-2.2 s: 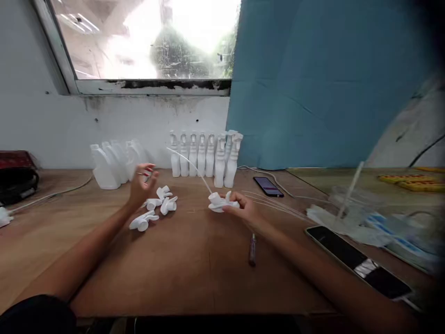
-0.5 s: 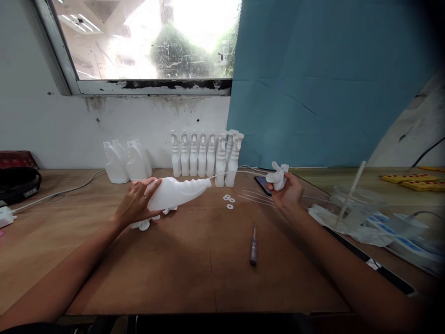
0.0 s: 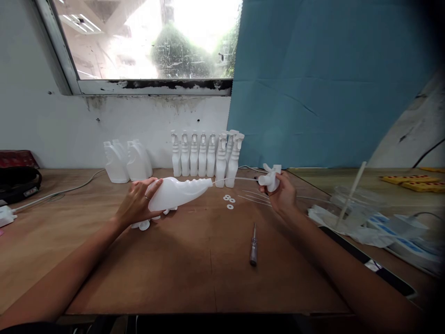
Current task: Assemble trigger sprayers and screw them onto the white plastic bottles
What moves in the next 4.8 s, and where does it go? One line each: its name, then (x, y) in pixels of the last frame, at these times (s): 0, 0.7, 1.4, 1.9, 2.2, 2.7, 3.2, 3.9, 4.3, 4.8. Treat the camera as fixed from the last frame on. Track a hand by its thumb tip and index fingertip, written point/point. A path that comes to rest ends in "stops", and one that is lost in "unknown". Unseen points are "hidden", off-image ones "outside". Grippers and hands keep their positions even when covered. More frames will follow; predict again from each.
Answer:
white trigger sprayer with dip tube: (270, 177) (238, 196) (239, 197) (238, 198) (236, 200) (240, 200) (243, 199) (248, 198) (250, 201) (255, 185)
white plastic bottle: (175, 193) (188, 208) (188, 209) (188, 208) (188, 209) (188, 210) (188, 209) (190, 213) (193, 218) (207, 225)
left hand: (163, 206)/(162, 180) (173, 220)/(180, 194) (174, 221)/(180, 195) (173, 220)/(180, 194) (173, 221)/(182, 197) (174, 222)/(181, 196) (175, 221)/(181, 196) (176, 229)/(181, 194) (178, 238)/(185, 198) (187, 222)/(192, 204)
right hand: (275, 173)/(276, 175) (230, 200)/(235, 194) (228, 204)/(236, 196) (226, 207)/(229, 197) (227, 211)/(226, 201) (229, 205)/(233, 200) (231, 207)/(235, 196) (232, 220)/(224, 190) (232, 214)/(231, 196) (243, 204)/(237, 182)

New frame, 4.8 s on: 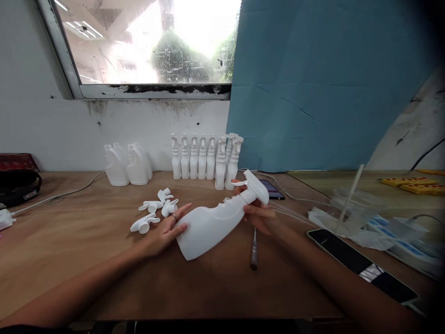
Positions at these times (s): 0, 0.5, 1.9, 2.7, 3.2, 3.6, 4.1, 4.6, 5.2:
white trigger sprayer with dip tube: (254, 188) (210, 151) (214, 143) stops
white plastic bottle: (207, 228) (205, 191) (213, 173) stops
white trigger sprayer: (169, 208) (169, 208) (169, 208) (211, 229) stops
small white ring washer: hidden (230, 210) (230, 214) (224, 208) (209, 225) hidden hidden hidden hidden
thin translucent dip tube: hidden hidden hidden hidden hidden hidden hidden (269, 205) (255, 180)
left hand: (187, 225)/(192, 207) (198, 200)/(191, 195) (214, 220)/(219, 210) (210, 239)/(215, 228) (209, 235)/(212, 219) (207, 237)/(208, 228) (205, 241)/(213, 232) (199, 236)/(209, 227) (200, 239)/(210, 223)
right hand: (244, 207)/(237, 185) (233, 209)/(230, 212) (231, 215)/(227, 218) (226, 207)/(224, 211) (217, 229)/(209, 230) (216, 239)/(208, 231) (214, 237)/(211, 234) (258, 200)/(256, 203) (251, 185)/(254, 184)

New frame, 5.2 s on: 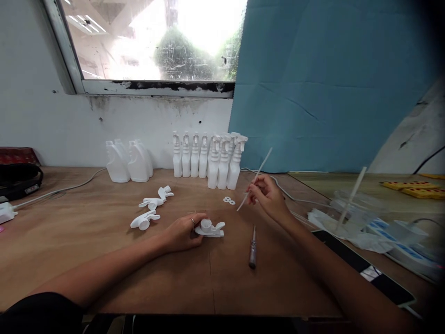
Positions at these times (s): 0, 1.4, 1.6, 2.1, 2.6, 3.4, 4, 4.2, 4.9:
white trigger sprayer: (211, 229) (214, 235) (214, 234) (214, 234) (214, 235) (251, 182) (276, 176) (275, 177) (268, 183)
white plastic bottle: (138, 164) (138, 164) (138, 164) (138, 164) (138, 164) (138, 164) (170, 186) (168, 189) (166, 188)
thin translucent dip tube: (255, 179) (217, 197) (217, 197) (211, 200) (202, 198) (209, 170) (231, 173) (232, 174) (225, 182)
left hand: (199, 236)/(209, 221) (206, 241)/(212, 236) (206, 241)/(213, 236) (206, 241)/(216, 232) (204, 240)/(212, 233) (146, 159)/(124, 153) (172, 194)/(172, 176) (170, 197)/(172, 178) (170, 197)/(169, 177)
right hand: (251, 184)/(254, 183) (213, 212)/(216, 215) (213, 214)/(216, 217) (209, 225)/(216, 227) (208, 225)/(211, 227) (252, 184)/(250, 179) (282, 176)/(278, 174) (281, 177)/(276, 175) (274, 180)/(269, 180)

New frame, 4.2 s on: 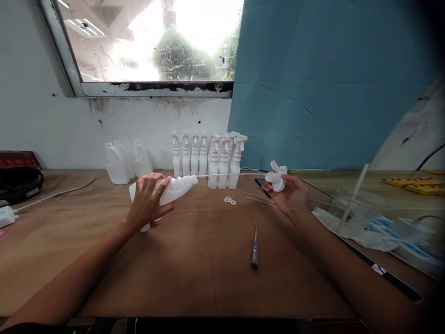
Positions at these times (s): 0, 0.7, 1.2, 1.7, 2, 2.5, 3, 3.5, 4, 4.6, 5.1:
white trigger sprayer: (276, 176) (270, 182) (231, 198) (234, 204) (234, 205) (235, 205) (232, 206) (235, 206) (239, 201) (251, 212) (230, 164)
white plastic bottle: (168, 190) (166, 189) (184, 211) (187, 216) (187, 216) (188, 217) (187, 217) (189, 217) (194, 222) (202, 230) (198, 198)
thin translucent dip tube: (232, 173) (225, 181) hidden hidden hidden hidden hidden hidden hidden hidden hidden
left hand: (170, 198)/(172, 179) (170, 198)/(169, 178) (187, 221)/(195, 198) (190, 227)/(198, 203) (190, 227)/(199, 203) (190, 229)/(199, 204) (190, 228)/(199, 205) (191, 230)/(199, 206) (196, 233)/(202, 204) (205, 247)/(210, 211) (193, 201)/(191, 184)
right hand: (282, 176)/(277, 174) (275, 179)/(270, 179) (228, 204)/(226, 196) (223, 210)/(229, 202) (223, 211)/(230, 203) (223, 211)/(230, 203) (222, 214)/(228, 202) (222, 215)/(228, 202) (228, 235)/(223, 190) (227, 235)/(222, 208) (236, 198)/(234, 178)

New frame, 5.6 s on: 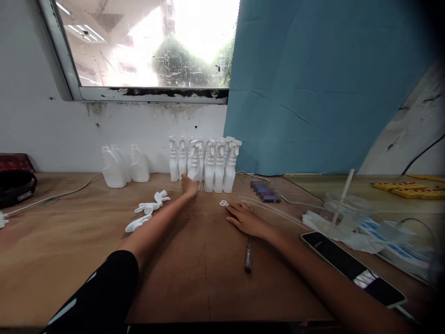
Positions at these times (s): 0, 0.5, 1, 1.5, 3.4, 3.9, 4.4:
white trigger sprayer: (136, 224) (136, 224) (141, 224) (210, 230) (204, 233) stops
thin translucent dip tube: hidden hidden hidden hidden (263, 207) (245, 189) (234, 194)
left hand: (197, 179)/(188, 174) (203, 175)/(199, 174) (140, 232)/(144, 223) (209, 235)/(211, 230) (199, 240)/(204, 230) (200, 240)/(207, 228) (200, 241)/(206, 232)
right hand: (226, 218)/(222, 208) (226, 218)/(222, 209) (228, 216)/(225, 217) (221, 211)/(220, 212) (267, 210)/(264, 211) (237, 195)/(238, 195) (228, 199)/(231, 203)

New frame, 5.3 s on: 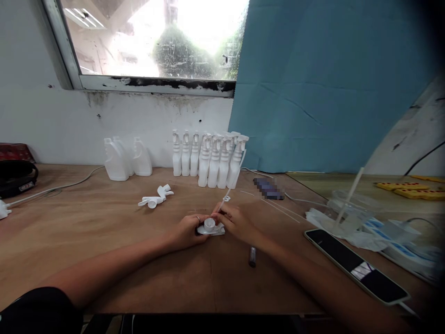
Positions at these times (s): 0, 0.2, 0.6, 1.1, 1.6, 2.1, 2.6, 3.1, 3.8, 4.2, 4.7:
white trigger sprayer: (211, 226) (211, 226) (206, 231) (210, 227) (228, 200) (251, 183) (284, 178) (283, 179) (236, 199) (239, 199) (238, 202)
white plastic bottle: (115, 162) (115, 162) (115, 162) (115, 162) (115, 162) (115, 160) (181, 193) (180, 196) (192, 210) stops
thin translucent dip tube: (228, 193) (225, 192) (214, 193) (212, 194) (201, 176) (223, 181) (242, 186) (242, 187) hidden hidden hidden
left hand: (208, 235)/(217, 226) (207, 235)/(216, 227) (207, 237)/(212, 231) (210, 234)/(212, 225) (152, 164)/(146, 161) (128, 169)/(106, 159) (169, 205)/(176, 182) (168, 208)/(177, 185) (178, 222)/(193, 201) stops
right hand: (212, 213)/(215, 220) (211, 212)/(214, 219) (206, 220)/(213, 226) (207, 223)/(208, 217) (229, 206)/(236, 202) (254, 185)/(258, 183) (287, 173)/(283, 175) (289, 173)/(288, 177) (228, 210)/(232, 196) (230, 206)/(236, 198) (228, 207)/(236, 200)

